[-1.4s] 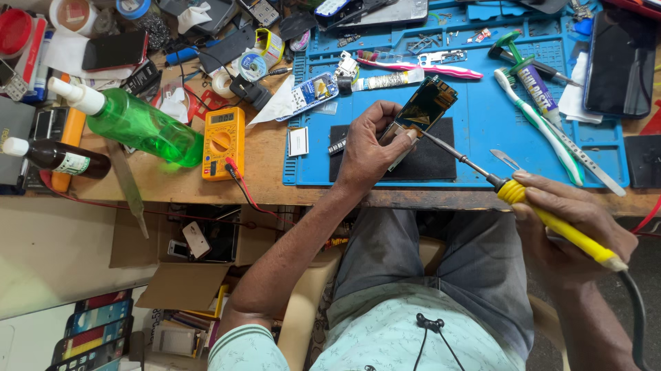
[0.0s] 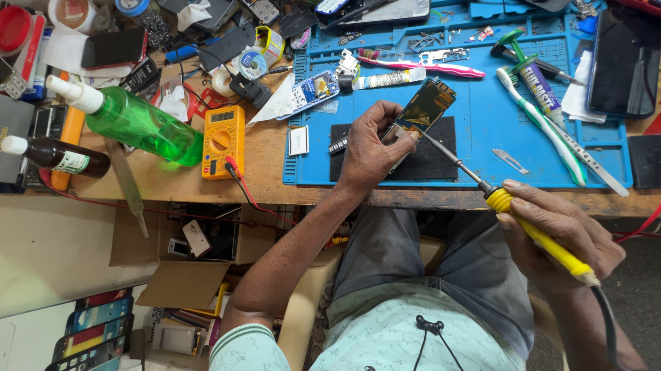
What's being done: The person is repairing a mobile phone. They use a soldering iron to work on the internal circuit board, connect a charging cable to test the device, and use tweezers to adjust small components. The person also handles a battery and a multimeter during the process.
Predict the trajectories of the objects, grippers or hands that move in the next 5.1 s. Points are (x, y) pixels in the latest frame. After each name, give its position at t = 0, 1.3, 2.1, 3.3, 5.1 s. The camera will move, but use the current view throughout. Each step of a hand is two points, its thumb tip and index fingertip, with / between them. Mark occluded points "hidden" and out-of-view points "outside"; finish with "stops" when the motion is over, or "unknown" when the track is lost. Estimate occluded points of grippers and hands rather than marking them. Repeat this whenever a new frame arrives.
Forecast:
yellow soldering iron: (509, 206) (522, 201) (511, 204) (523, 204) hidden
phone circuit board with screen: (415, 120) (415, 120) (415, 120) (414, 118) (441, 159)
left hand: (416, 134)/(409, 120) (417, 134)/(408, 119) (418, 133)/(409, 118) (416, 133)/(409, 117) (414, 155)/(439, 137)
right hand: (500, 212)/(519, 200) (514, 205)/(532, 198) (502, 209)/(522, 199) (518, 208)/(537, 201) (586, 202)/(592, 181)

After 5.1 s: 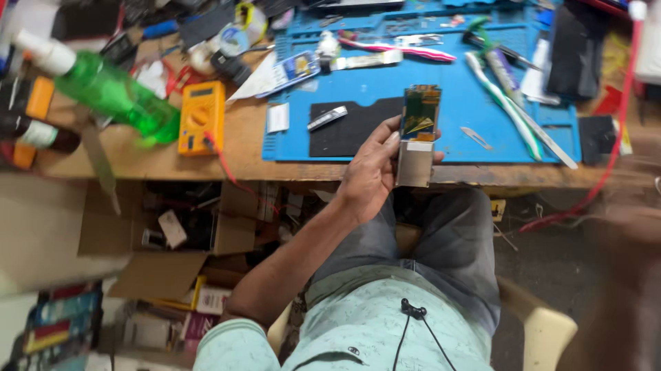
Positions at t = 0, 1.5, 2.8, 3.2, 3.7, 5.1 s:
phone circuit board with screen: (418, 136) (418, 141) (422, 152) (423, 155) (419, 153) (517, 228)
left hand: (392, 132)/(416, 115) (395, 140)/(410, 123) (409, 140)/(426, 136) (409, 144)/(426, 143) (405, 140)/(421, 140) outside
right hand: (548, 172)/(553, 149) (450, 160)/(425, 143) (443, 129)/(448, 111) (442, 133)/(446, 117) (446, 137)/(451, 117) (535, 232)/(545, 211)

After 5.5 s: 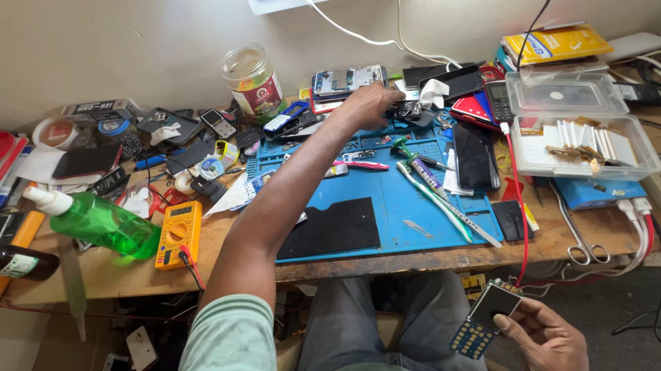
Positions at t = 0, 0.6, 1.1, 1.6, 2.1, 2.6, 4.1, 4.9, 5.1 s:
phone circuit board with screen: (486, 318) (499, 251) (397, 179) (367, 187) (366, 195) (368, 203) (295, 207) (324, 212) (327, 212)
black phone housing frame: (409, 112) (369, 141) (347, 190) (353, 190) (360, 200) (363, 208) (296, 207) (325, 211) (327, 213)
left hand: (381, 121)/(399, 100) (372, 159)/(360, 119) (317, 197)/(332, 178) (323, 202)/(336, 180) (335, 209)/(344, 188) (354, 206)/(354, 186) (288, 205)/(295, 193) (303, 202)/(332, 197) (306, 203)/(336, 196)
right hand: (503, 318)/(509, 301) (505, 256)/(511, 241) (407, 179)/(428, 155) (375, 188)/(397, 163) (373, 197)/(402, 166) (380, 196)/(386, 177) (479, 193)/(487, 178) (518, 216)/(516, 203) (536, 200)/(523, 195)

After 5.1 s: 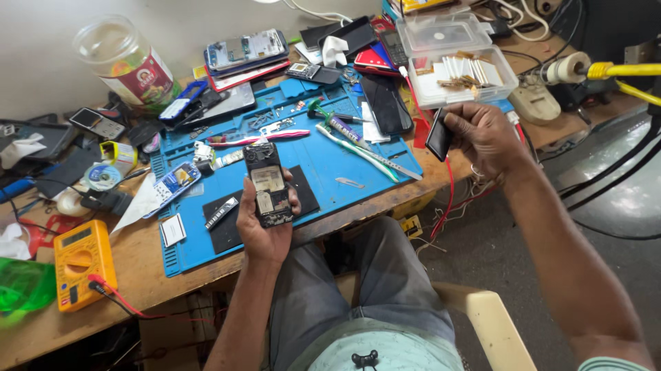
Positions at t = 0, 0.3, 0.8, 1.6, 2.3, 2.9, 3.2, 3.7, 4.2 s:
phone circuit board with screen: (268, 184) (274, 187) hidden hidden (300, 168) (312, 174) (334, 193) (373, 239) (471, 278)
black phone housing frame: (268, 183) (273, 185) (278, 183) (282, 182) (301, 171) (314, 174) (338, 191) (374, 240) (473, 279)
black phone battery: (439, 135) (390, 139) (277, 191) (274, 197) hidden hidden hidden hidden hidden
white multi-connector charging cable: hidden hidden hidden hidden hidden (496, 194) (496, 194) (498, 177) (574, 225)
left hand: (243, 182)/(273, 166) (246, 186)/(275, 171) (256, 187)/(273, 166) (263, 183)/(282, 167) (309, 177)/(301, 163) (318, 186)/(316, 170) (340, 204)/(340, 188) (379, 250)/(375, 230) (458, 290)/(464, 261)
right hand: (450, 117)/(439, 117) (405, 129)/(396, 119) (298, 181)/(286, 160) (291, 201)/(275, 173) (316, 183)/(312, 169) (430, 194)/(431, 184) (508, 230)/(506, 228) (477, 190)/(485, 189) (534, 236)/(524, 238)

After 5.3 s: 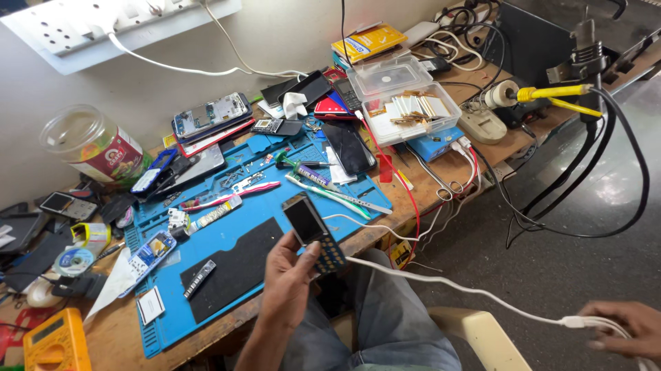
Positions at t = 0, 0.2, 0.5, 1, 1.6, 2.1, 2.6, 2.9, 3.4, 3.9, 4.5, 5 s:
phone circuit board with screen: (314, 233) (297, 234) (307, 268) (241, 242) (243, 228) (239, 233) (237, 231) (241, 230) (248, 231) (265, 229) (285, 237) (288, 241)
black phone housing frame: (316, 233) (299, 234) (309, 269) (243, 243) (244, 228) (240, 233) (238, 231) (242, 231) (250, 231) (266, 230) (286, 239) (288, 242)
white multi-connector charging cable: (485, 296) (485, 286) (468, 246) (325, 215) (287, 248) (275, 252) (280, 251) (286, 251) (292, 252) (309, 292) (314, 300) (307, 298)
left hand: (316, 243)/(320, 224) (301, 245)/(305, 227) (303, 276)/(308, 249) (254, 252)/(245, 233) (248, 236)/(250, 227) (247, 239)/(246, 228) (252, 240)/(243, 229) (261, 240)/(245, 228) (266, 241)/(252, 228) (273, 243)/(269, 222) (281, 246)/(285, 233) (282, 250)/(283, 232)
right hand: (582, 332)/(583, 325) (599, 307)/(597, 296) (542, 199)/(545, 177) (326, 209)/(322, 195) (292, 241)/(296, 244) (278, 247)/(287, 255) (284, 246)/(296, 257) (290, 247)/(302, 257) (293, 248)/(300, 253) (329, 251)/(329, 239) (294, 234)/(290, 221) (298, 247)/(291, 198)

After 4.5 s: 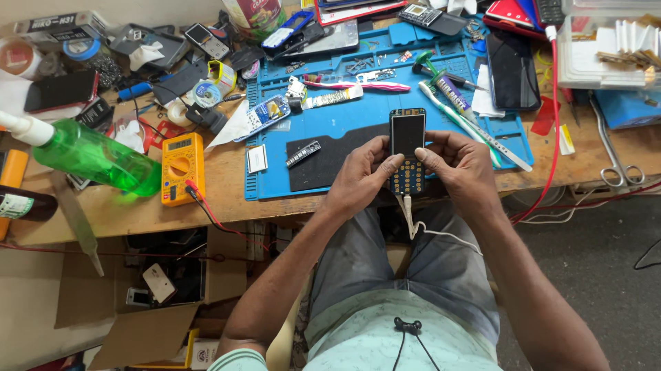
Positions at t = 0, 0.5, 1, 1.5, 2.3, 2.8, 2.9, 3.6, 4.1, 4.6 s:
phone circuit board with screen: (407, 151) (410, 156) (411, 154) (411, 155) (425, 162) (410, 278) (411, 284) (408, 276) (412, 262) (417, 277)
black phone housing frame: (407, 154) (410, 158) (411, 156) (411, 157) (425, 164) (408, 279) (409, 284) (407, 276) (411, 263) (416, 278)
white multi-connector charging cable: (421, 227) (420, 223) (421, 223) (421, 236) (435, 267) (414, 365) (416, 370) (418, 352) (428, 340) (431, 355)
left hand: (401, 158)/(408, 146) (402, 162)/(407, 145) (409, 173)/(393, 111) (406, 170)/(403, 139) (410, 167)/(416, 147) (395, 285)/(401, 265) (392, 290)/(398, 269) (405, 298)/(397, 259) (411, 293)/(413, 275) (416, 301)/(417, 287)
right hand: (418, 152)/(418, 136) (419, 168)/(438, 111) (419, 168)/(431, 118) (429, 167)/(437, 120) (441, 161)/(439, 158) (431, 280)/(423, 268) (430, 286)/(421, 273) (421, 302)/(419, 267) (423, 291)/(422, 266) (425, 306)/(424, 304)

